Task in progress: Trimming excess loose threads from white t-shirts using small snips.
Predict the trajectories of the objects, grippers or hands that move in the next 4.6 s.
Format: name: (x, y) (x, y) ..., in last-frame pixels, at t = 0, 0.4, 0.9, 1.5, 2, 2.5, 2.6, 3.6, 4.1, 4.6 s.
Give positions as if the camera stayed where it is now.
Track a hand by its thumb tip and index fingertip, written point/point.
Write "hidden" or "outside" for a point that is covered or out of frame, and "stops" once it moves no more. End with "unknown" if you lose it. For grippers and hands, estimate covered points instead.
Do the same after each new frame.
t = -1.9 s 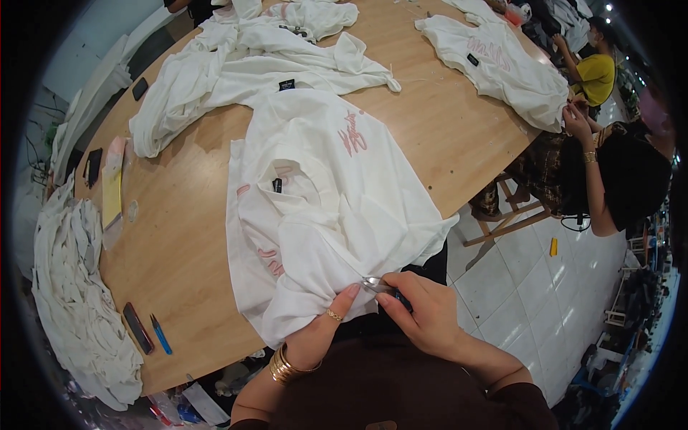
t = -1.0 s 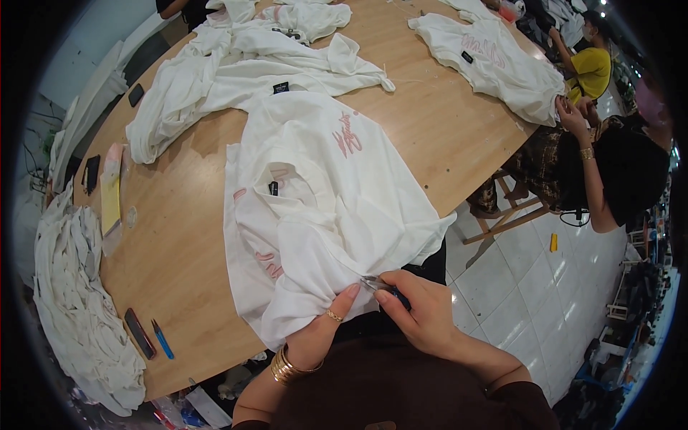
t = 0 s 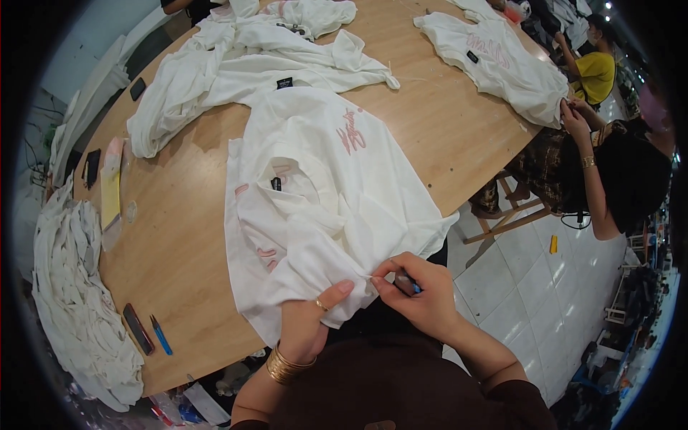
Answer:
blue-handled thread snips: (405, 282) (404, 268) (400, 274) (383, 297) (382, 293) (380, 291) (380, 291) (377, 291) (378, 290) (384, 290)
left hand: (347, 284)/(332, 258) (347, 296)/(334, 262) (343, 291)/(337, 258) (337, 291)/(332, 255) (340, 293)/(336, 259) (342, 295)/(335, 262) (343, 295)/(337, 263) (341, 298)/(332, 262) (340, 298)/(327, 259) (346, 299)/(344, 272)
right hand: (378, 285)/(384, 270) (384, 286)/(388, 274) (380, 286)/(385, 265) (384, 298)/(378, 297) (382, 291)/(377, 295) (378, 290)/(374, 294) (379, 292)/(370, 290) (372, 292)/(379, 304) (371, 297)/(384, 294) (371, 298)/(389, 290)

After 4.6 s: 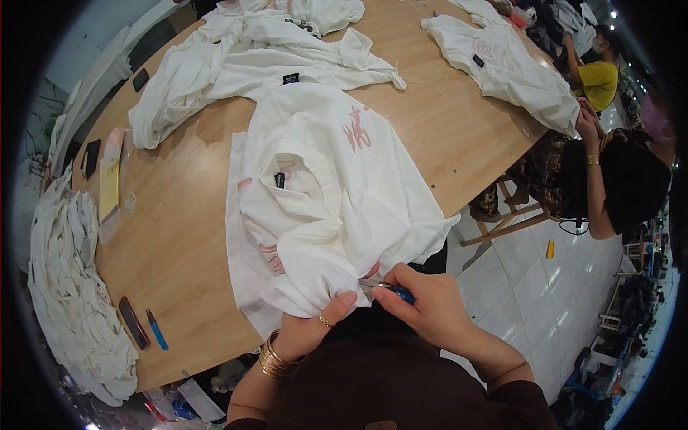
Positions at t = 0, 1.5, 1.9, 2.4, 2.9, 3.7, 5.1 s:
left hand: (351, 296)/(350, 269) (344, 300)/(334, 258) (344, 301)/(331, 258) (346, 302)/(337, 264) (343, 302)/(334, 261) (341, 304)/(335, 270) (340, 308)/(335, 270)
right hand: (375, 296)/(393, 289) (378, 292)/(385, 294) (375, 294)/(385, 295) (375, 291)/(383, 293) (375, 294)/(386, 296) (373, 298)/(382, 296) (371, 295)/(378, 298)

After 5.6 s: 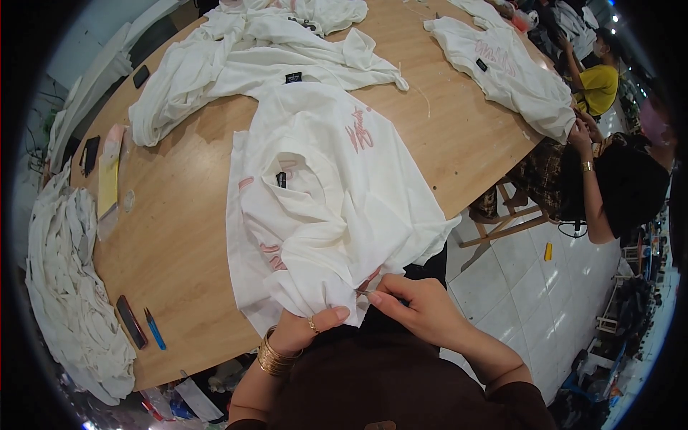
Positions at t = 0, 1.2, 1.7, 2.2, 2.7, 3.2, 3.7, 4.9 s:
blue-handled thread snips: (377, 295) (378, 296) (378, 298) (371, 299) (386, 284) (396, 264) (399, 259) (365, 306)
left hand: (341, 311)/(338, 272) (343, 314)/(341, 282) (333, 313)/(336, 259) (329, 316)/(333, 265) (338, 300)/(344, 270) (333, 300)/(337, 277) (331, 295)/(335, 257) (319, 299)/(336, 256)
right hand: (372, 299)/(383, 302) (370, 300)/(382, 301) (373, 299)/(386, 303) (367, 299)/(378, 304) (366, 294)/(370, 278) (376, 283)/(383, 268) (377, 273)/(388, 255) (362, 304)/(365, 316)

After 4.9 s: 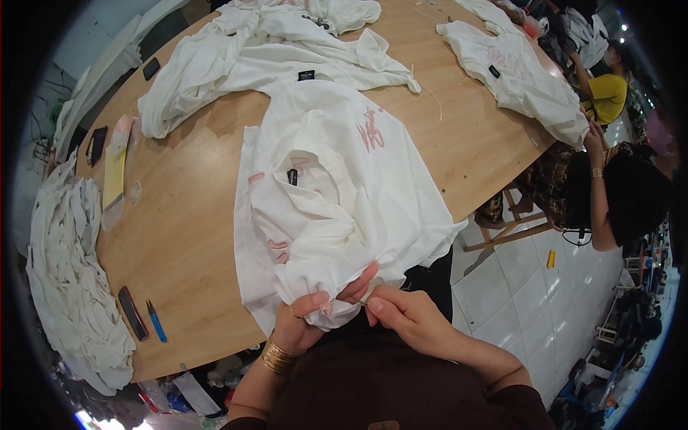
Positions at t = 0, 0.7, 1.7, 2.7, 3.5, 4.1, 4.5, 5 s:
left hand: (328, 296)/(345, 254) (326, 301)/(334, 260) (335, 305)/(336, 281) (340, 308)/(341, 275) (344, 307)/(349, 296) (340, 311)/(341, 267) (340, 312)/(345, 293) (342, 312)/(345, 311)
right hand: (371, 303)/(372, 315) (367, 301)/(364, 310) (364, 301)/(364, 298) (368, 303)/(375, 304) (369, 302)/(379, 305) stops

